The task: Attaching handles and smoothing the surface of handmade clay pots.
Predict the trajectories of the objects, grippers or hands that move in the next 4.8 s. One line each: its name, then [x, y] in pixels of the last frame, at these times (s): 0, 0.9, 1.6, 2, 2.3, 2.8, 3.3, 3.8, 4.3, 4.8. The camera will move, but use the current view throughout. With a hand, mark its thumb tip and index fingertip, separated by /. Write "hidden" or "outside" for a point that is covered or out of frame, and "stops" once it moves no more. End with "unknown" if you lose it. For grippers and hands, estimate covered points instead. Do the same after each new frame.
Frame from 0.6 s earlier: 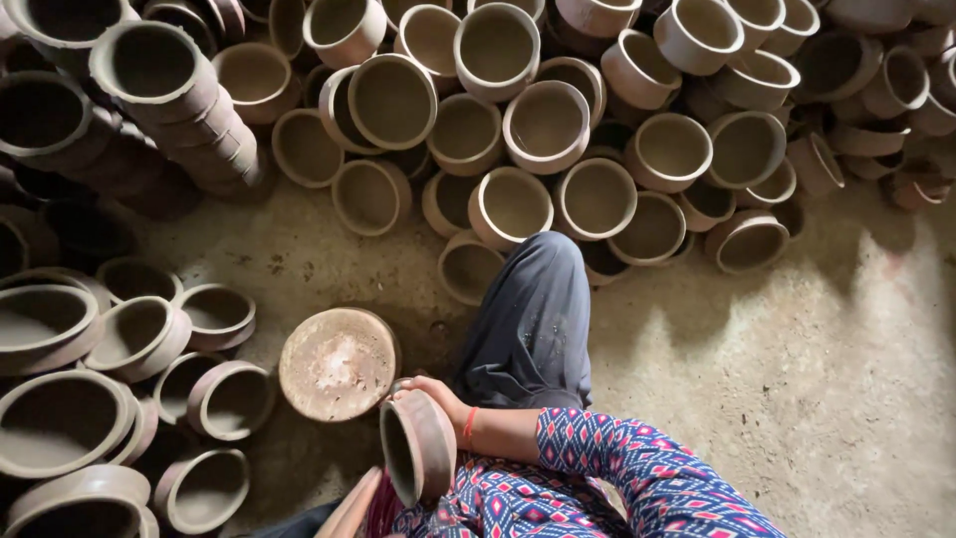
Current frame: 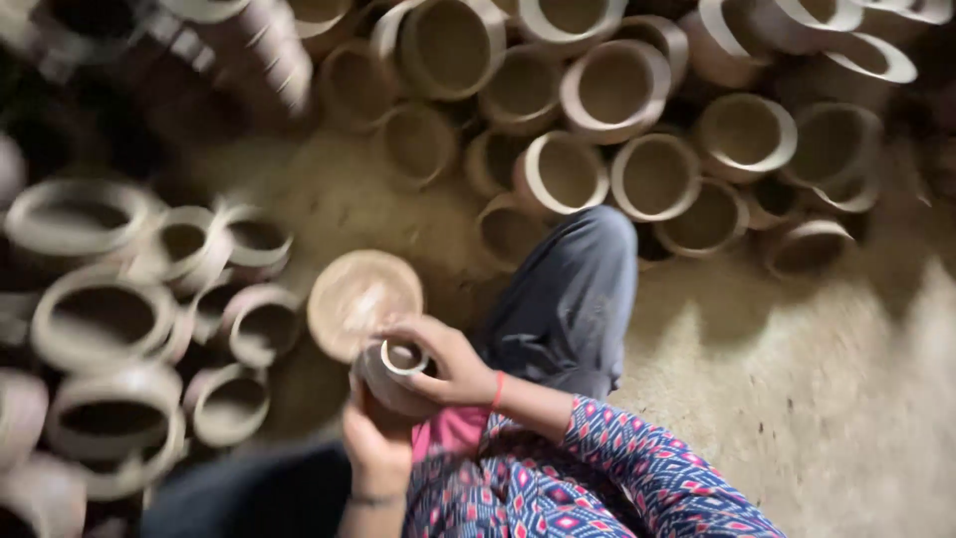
round clay pot: [394, 381] [395, 386] [380, 403] [396, 413] [426, 438] [434, 434] [428, 434] [437, 440] [437, 440] [425, 439]
small metal ring scraper: [403, 354] [434, 398] [463, 287] [476, 287] [443, 412] [428, 444] [429, 442] stops
left hand: [350, 382]/[379, 357] [379, 425]/[402, 385] [337, 402]/[377, 370] [335, 417]/[374, 374] [388, 430]/[439, 408] [424, 449]/[453, 457] [415, 440]/[456, 435] [425, 449]/[456, 433] [429, 453]/[449, 425] [394, 456]/[456, 417]
right hand: [403, 371]/[390, 330] [425, 414]/[413, 357] [466, 282]/[445, 285] [492, 277]/[456, 285] [440, 425]/[436, 358] [420, 475]/[407, 404] [419, 470]/[406, 403] [425, 466]/[407, 404] [431, 458]/[408, 406] [424, 459]/[406, 401]

